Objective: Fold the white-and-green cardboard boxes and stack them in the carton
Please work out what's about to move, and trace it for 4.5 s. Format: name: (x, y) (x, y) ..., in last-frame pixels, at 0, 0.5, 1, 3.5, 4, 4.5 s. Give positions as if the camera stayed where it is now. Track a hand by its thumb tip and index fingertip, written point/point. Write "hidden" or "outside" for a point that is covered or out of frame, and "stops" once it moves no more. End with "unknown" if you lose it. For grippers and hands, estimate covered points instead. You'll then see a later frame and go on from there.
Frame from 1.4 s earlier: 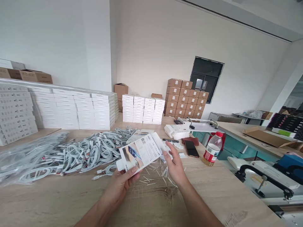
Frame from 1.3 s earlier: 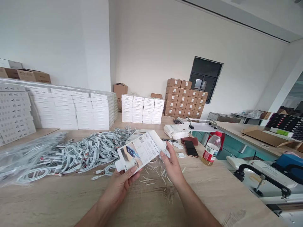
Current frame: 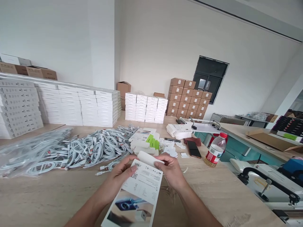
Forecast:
white printed product box: (137, 192) (138, 199) (139, 200) outside hidden hidden
left hand: (138, 165)/(140, 158) (142, 172)/(144, 164) (142, 172)/(143, 162) unknown
right hand: (154, 163)/(153, 158) (151, 168)/(151, 168) (151, 171)/(150, 172) unknown

